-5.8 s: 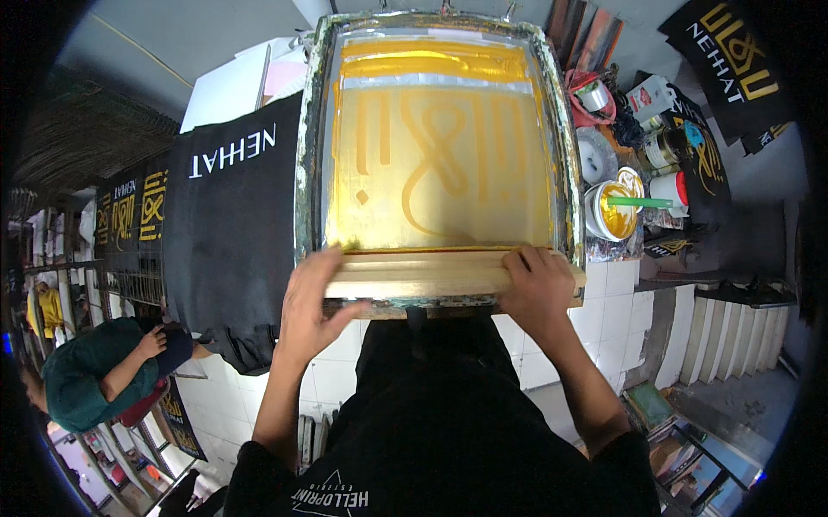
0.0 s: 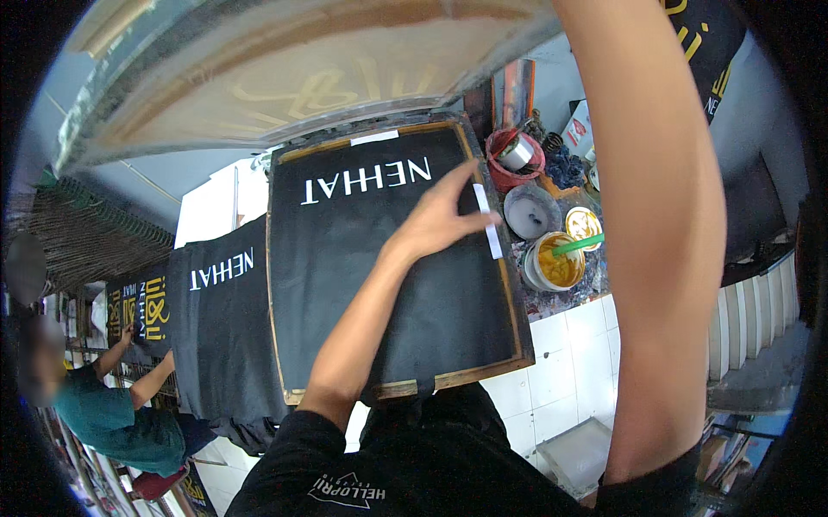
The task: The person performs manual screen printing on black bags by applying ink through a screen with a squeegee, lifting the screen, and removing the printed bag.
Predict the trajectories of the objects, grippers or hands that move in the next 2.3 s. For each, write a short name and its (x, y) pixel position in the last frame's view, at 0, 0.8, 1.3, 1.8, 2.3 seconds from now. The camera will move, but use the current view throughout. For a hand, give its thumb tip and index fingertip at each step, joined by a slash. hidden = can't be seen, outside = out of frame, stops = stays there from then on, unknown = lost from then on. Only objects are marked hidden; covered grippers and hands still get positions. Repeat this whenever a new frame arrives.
wooden squeegee: hidden (394, 357) (364, 168) (363, 168) (360, 223)
screen printing frame with yellow ink: (298, 58) (384, 250) (381, 250) (371, 253) (371, 253)
left hand: (495, 217)/(475, 162) (354, 397)/(368, 392) (347, 400)/(367, 390) (298, 238)/(290, 218) (303, 242)/(294, 232)
right hand: outside (438, 355)/(449, 339) (387, 183)/(404, 150) (375, 184)/(408, 159) (386, 234)/(421, 208)

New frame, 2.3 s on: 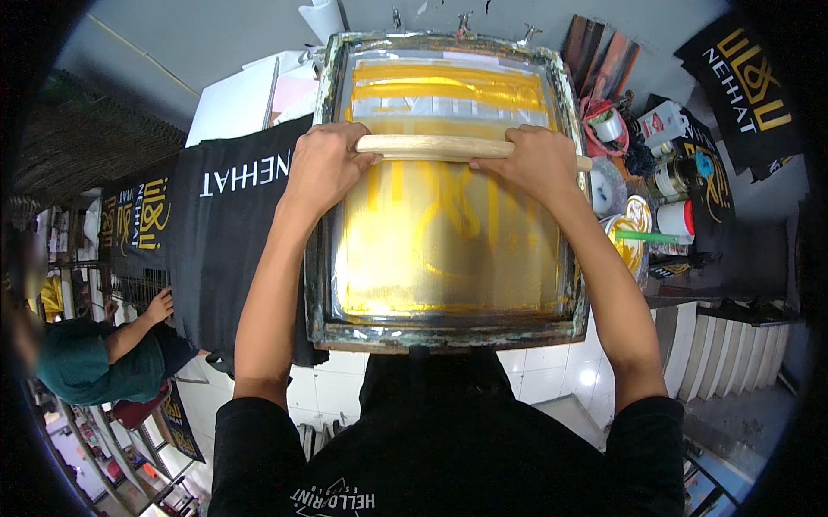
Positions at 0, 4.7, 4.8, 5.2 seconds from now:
wooden squeegee: (450, 149) hidden hidden (483, 256)
screen printing frame with yellow ink: (446, 191) hidden hidden (455, 175)
black NEHHAT tote bag: (235, 246) (468, 200) (495, 206) hidden
left hand: (375, 155)/(364, 141) (567, 107)/(515, 56) (559, 80)/(528, 56) (384, 350)/(400, 351)

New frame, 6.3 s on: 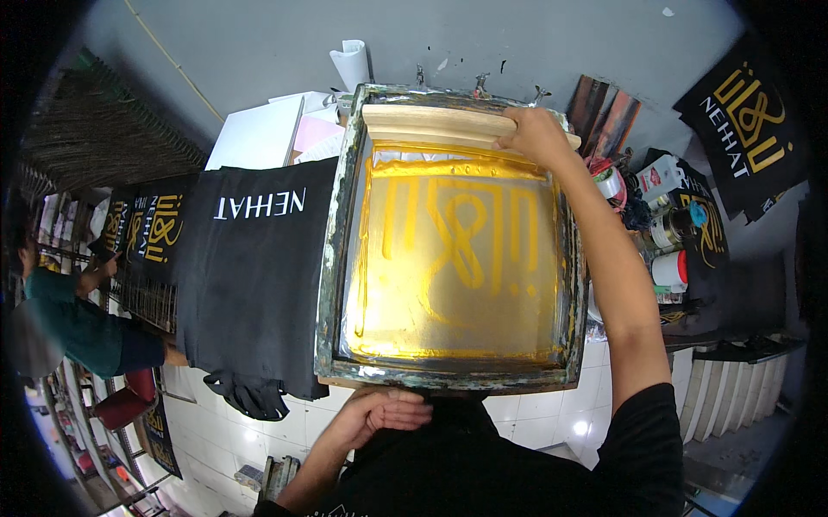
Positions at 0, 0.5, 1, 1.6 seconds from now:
wooden squeegee: (468, 128) (471, 148) (463, 234) (454, 357)
left hand: (392, 388)/(418, 385) (405, 151)/(398, 137) (396, 238)/(387, 220) (374, 374)/(343, 326)
right hand: (498, 146)/(505, 119) (483, 170)/(520, 156) (486, 251)/(522, 237) (502, 368)/(507, 353)

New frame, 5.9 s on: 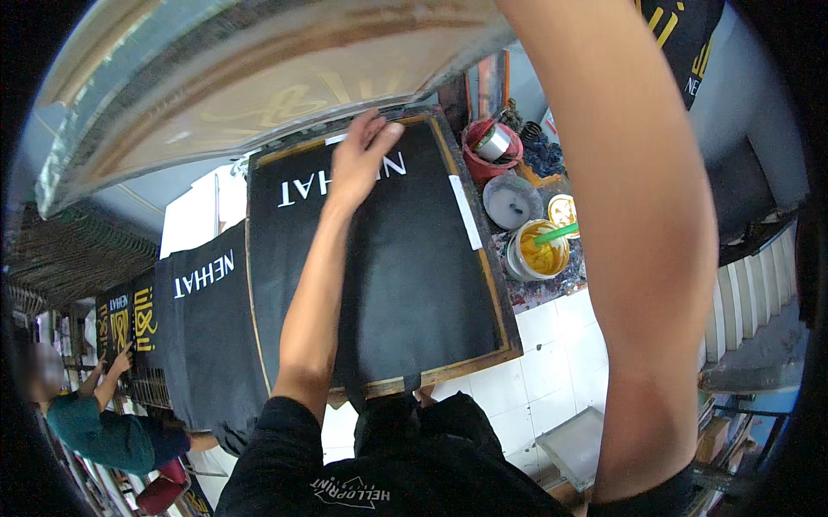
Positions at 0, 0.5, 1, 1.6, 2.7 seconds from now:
wooden squeegee: hidden (355, 343) (351, 258) (340, 162) (371, 356)
screen printing frame with yellow ink: (272, 78) (359, 238) (368, 248) stops
left hand: (398, 126)/(375, 109) (342, 392)/(354, 394) (352, 398)/(362, 398) (301, 287)/(300, 267) (307, 381)/(299, 363)
right hand: outside (408, 344)/(420, 325) (388, 257)/(391, 239) (350, 175)/(379, 146) (412, 357)/(416, 340)

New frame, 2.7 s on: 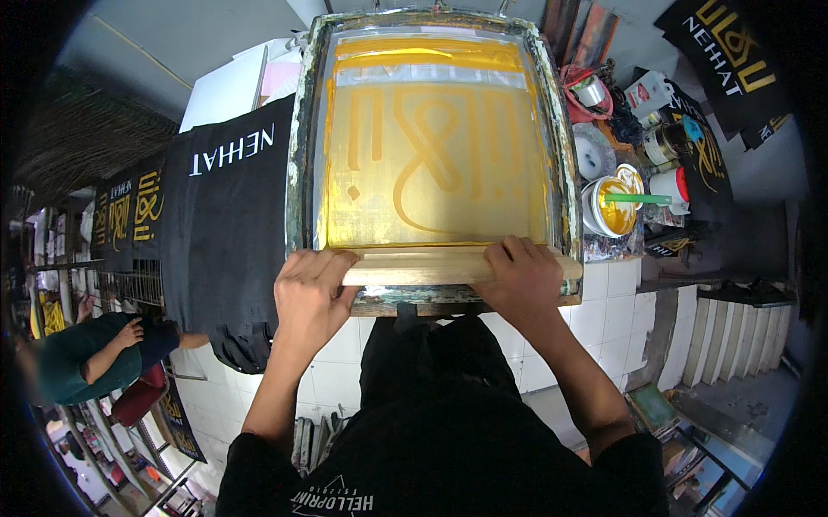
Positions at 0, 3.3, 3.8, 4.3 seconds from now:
screen printing frame with yellow ink: (435, 158) hidden hidden outside
black NEHHAT tote bag: (230, 222) (435, 173) (436, 166) (473, 154)
left hand: (354, 286)/(351, 262) (530, 104)/(487, 52) (530, 96)/(481, 46) (515, 28)/(497, 12)

